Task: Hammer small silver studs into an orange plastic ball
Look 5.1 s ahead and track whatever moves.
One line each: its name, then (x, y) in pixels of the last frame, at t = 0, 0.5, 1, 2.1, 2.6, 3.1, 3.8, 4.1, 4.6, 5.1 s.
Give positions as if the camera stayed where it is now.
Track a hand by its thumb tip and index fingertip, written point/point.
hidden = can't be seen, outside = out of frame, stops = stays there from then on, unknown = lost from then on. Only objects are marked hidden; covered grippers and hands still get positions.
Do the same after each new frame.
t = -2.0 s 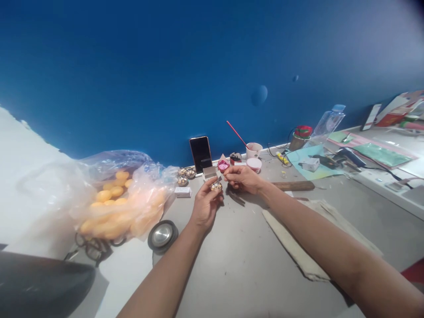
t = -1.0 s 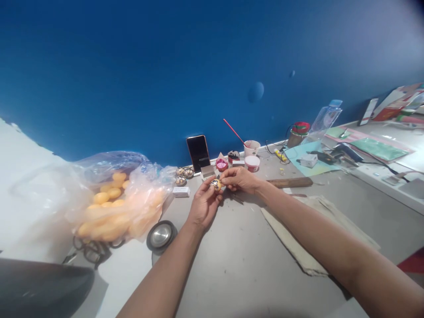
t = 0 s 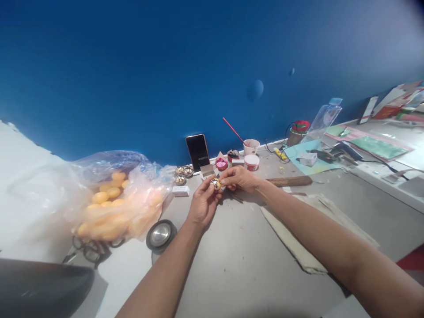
left hand: (217, 184)/(215, 177) (217, 184)/(215, 176) (218, 185)/(216, 177) (220, 185)/(219, 178) (218, 183)/(220, 179) (226, 187)/(223, 176) (226, 187)/(223, 175) (222, 185)/(224, 180) (215, 183)/(214, 176) (219, 190)/(213, 179)
right hand: (219, 184)/(219, 183) (219, 184)/(219, 183) (220, 185)/(220, 184) (220, 187)/(221, 185) (218, 191)/(213, 183) (222, 186)/(215, 183) (223, 187)/(218, 183) (222, 190)/(217, 185) (239, 185)/(235, 181) (240, 187)/(241, 185)

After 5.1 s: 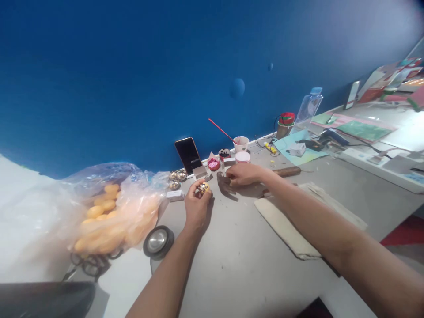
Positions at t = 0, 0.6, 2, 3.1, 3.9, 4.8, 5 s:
orange plastic ball with silver studs: (203, 188) (205, 191) (208, 190) (207, 190) stops
claw hammer with wooden handle: (260, 175) (253, 175) (254, 170) (251, 172) (253, 169) (255, 170) (253, 172)
left hand: (212, 190)/(206, 180) (215, 190)/(211, 184) (210, 189)/(209, 183) (217, 191)/(213, 187) (218, 191)/(214, 190) (219, 193)/(215, 192) (219, 194)/(215, 193)
right hand: (232, 185)/(233, 183) (214, 179)/(218, 177) (216, 170)/(218, 166) (215, 178)/(215, 173) (215, 179)/(219, 176) stops

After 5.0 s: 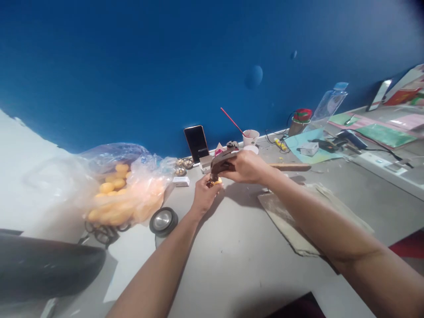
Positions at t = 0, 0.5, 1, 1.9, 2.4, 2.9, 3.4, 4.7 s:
orange plastic ball with silver studs: (215, 182) (215, 180) (215, 183) (215, 183) (213, 181) (214, 181) hidden (204, 179)
claw hammer with wooden handle: (262, 165) (261, 163) (263, 167) (265, 166) (262, 166) (267, 164) (274, 158) (268, 171)
right hand: (221, 171)/(225, 169) (221, 169)/(223, 165) (222, 171)/(227, 169) (222, 170)/(226, 167) (222, 168)/(225, 164) (224, 166)/(228, 162) (235, 171)/(234, 166) (218, 167)/(218, 167)

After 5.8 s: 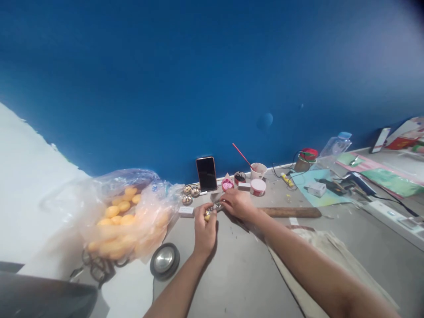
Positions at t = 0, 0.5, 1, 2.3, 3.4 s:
orange plastic ball with silver studs: (208, 215) (222, 226) (218, 233) (221, 234) (227, 240)
left hand: (215, 210)/(213, 206) (224, 220)/(225, 212) (204, 178)/(197, 171) (223, 238)/(230, 228) (224, 247)/(232, 235)
right hand: (222, 202)/(222, 203) (218, 180)/(214, 172) (218, 182)/(214, 173) (221, 179)/(218, 181) (216, 166)/(218, 174)

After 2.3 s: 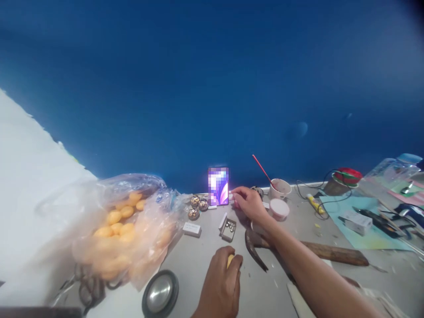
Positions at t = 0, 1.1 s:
orange plastic ball with silver studs: (231, 263) (236, 271)
right hand: (235, 195)/(231, 195) (230, 177)/(232, 187)

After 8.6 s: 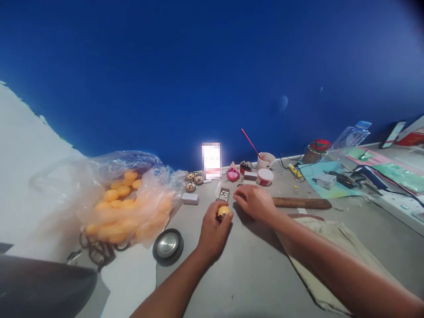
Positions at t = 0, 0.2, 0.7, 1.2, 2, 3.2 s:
right hand: (235, 195)/(235, 198) (229, 190)/(229, 191) (225, 191)/(224, 189) (230, 189)/(230, 190) (233, 199)/(231, 197) (235, 200)/(236, 199)

